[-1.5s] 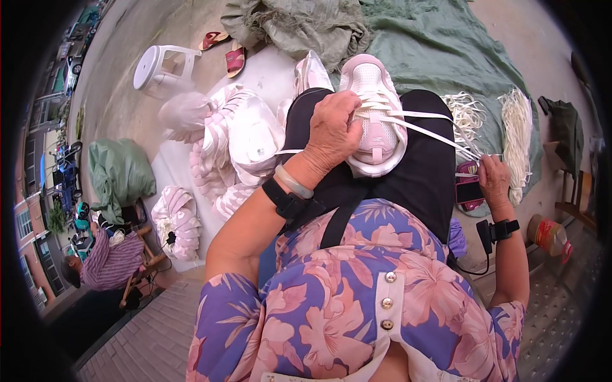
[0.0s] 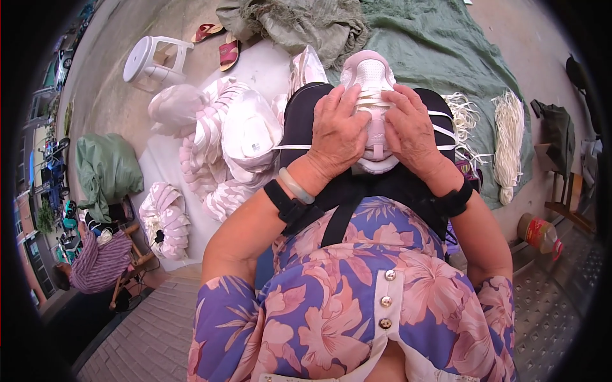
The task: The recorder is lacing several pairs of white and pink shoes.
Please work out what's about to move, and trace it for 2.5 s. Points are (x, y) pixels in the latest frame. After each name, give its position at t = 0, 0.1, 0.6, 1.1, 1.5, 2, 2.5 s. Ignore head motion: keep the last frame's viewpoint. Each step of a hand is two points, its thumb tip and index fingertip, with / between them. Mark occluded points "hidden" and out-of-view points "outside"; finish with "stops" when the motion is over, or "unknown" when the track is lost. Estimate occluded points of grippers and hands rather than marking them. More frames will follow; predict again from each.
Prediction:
left hand: (361, 125)/(368, 114) (363, 125)/(368, 114) (357, 124)/(363, 112) (365, 117)/(364, 111) (354, 107)/(351, 105) (249, 130)/(243, 127) (291, 113)/(293, 108)
right hand: (389, 126)/(390, 118) (390, 125)/(390, 118) (387, 122)/(389, 116) (387, 119)/(385, 113) (407, 122)/(404, 113) (402, 102)/(401, 95) (398, 110)/(398, 102)

